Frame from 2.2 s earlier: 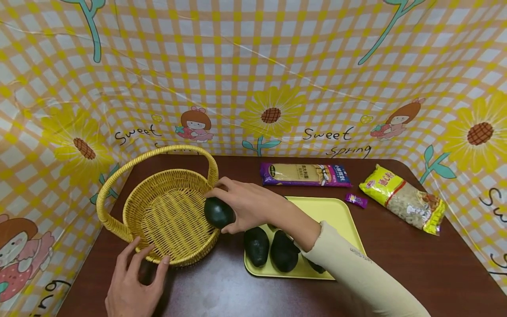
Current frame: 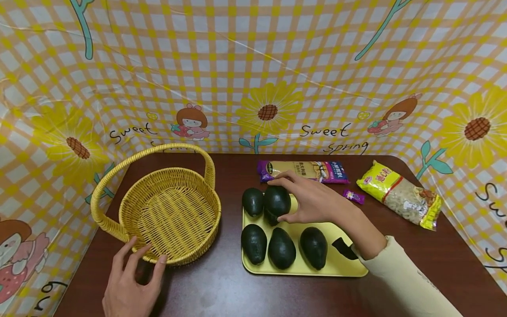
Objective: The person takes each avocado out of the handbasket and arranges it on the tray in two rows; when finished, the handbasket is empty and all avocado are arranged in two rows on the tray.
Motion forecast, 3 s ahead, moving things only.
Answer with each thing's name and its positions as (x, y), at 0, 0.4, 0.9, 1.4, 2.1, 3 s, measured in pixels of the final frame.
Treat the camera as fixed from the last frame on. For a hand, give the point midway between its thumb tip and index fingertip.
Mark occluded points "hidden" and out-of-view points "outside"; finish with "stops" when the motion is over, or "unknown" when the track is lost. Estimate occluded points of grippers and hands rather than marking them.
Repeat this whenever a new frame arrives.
dark green avocado: (277, 202) (288, 200) (295, 201) (300, 204) (304, 206) hidden
right hand: (287, 201) (297, 199) (304, 200) (309, 204) (312, 207) unknown

